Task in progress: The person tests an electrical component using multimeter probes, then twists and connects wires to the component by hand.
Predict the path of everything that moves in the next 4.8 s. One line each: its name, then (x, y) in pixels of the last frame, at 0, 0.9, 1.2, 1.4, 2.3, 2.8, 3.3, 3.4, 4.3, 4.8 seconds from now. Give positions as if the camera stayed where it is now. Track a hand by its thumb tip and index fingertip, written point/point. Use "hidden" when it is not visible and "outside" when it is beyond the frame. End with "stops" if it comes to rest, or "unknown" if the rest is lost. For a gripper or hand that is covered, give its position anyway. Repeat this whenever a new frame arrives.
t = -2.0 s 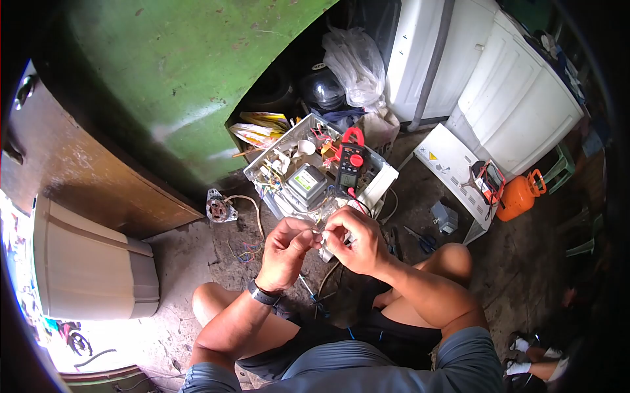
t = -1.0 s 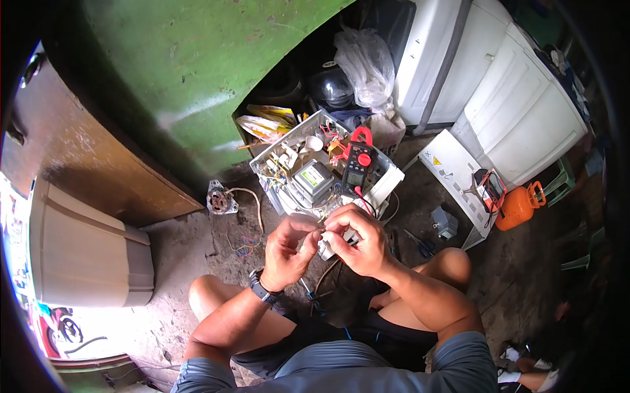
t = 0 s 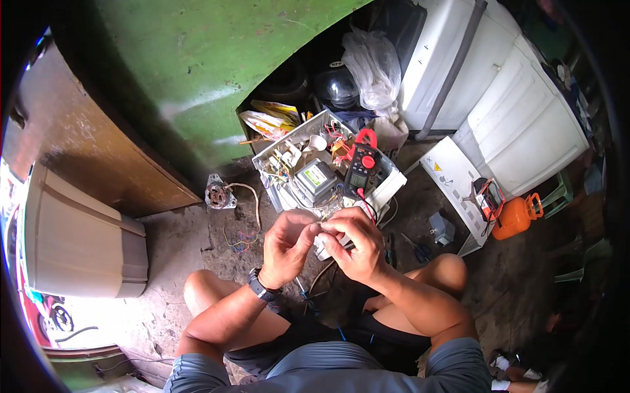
left hand: (314, 229)/(312, 223) (304, 220)/(307, 214) (308, 220)/(306, 215) (310, 223)/(308, 219) (313, 229)/(313, 223) (314, 232)/(314, 225) (308, 226)/(309, 222) (309, 227)/(309, 223) (308, 226)/(310, 223) (312, 231)/(312, 224)
right hand: (327, 234)/(329, 225) (325, 219)/(326, 215) (322, 220)/(321, 218) (324, 218)/(322, 217) (324, 226)/(326, 221) (326, 230)/(327, 224) (319, 237)/(321, 222) (320, 235)/(322, 222) (322, 233)/(322, 228) (325, 229)/(327, 220)

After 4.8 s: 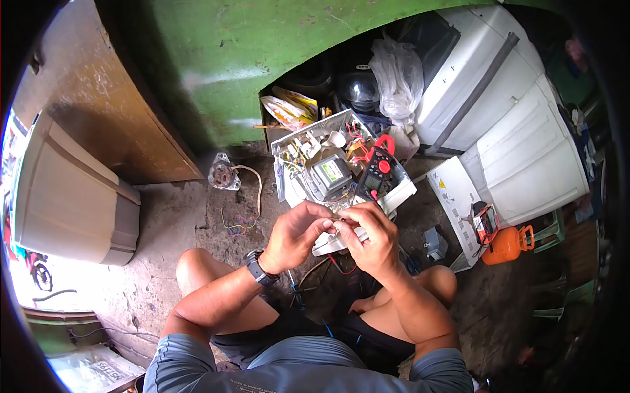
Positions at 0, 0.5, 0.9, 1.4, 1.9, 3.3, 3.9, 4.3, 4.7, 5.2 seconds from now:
left hand: (327, 223)/(328, 217) (329, 227)/(331, 224) (329, 224)/(329, 218) (328, 222)/(330, 217) (332, 226)/(334, 225) (334, 228)/(334, 227) stops
right hand: (342, 223)/(346, 215) (344, 223)/(347, 218) (342, 223)/(345, 220) (344, 224)/(342, 219) (346, 233)/(346, 227) (344, 232)/(345, 228) (349, 232)/(348, 222) (344, 234)/(347, 228) (354, 234)/(354, 221) (355, 229)/(358, 221)

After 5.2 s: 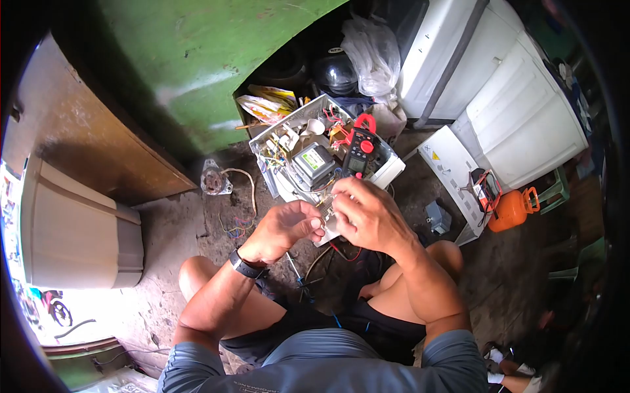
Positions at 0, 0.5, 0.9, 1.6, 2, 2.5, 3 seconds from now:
thin wires with small component: (326, 216) (316, 205) (316, 206) (318, 207) (321, 213) stops
left hand: (318, 222)/(321, 221) (306, 205)/(310, 205) (307, 208)/(312, 205) (312, 213)/(313, 210) (316, 218)/(315, 214) (317, 218)/(315, 214) (311, 214)/(313, 213)
right hand: (340, 216)/(340, 208) (318, 220)/(324, 207) (321, 215)/(325, 204) (325, 220)/(319, 199) (333, 212)/(329, 207) stops

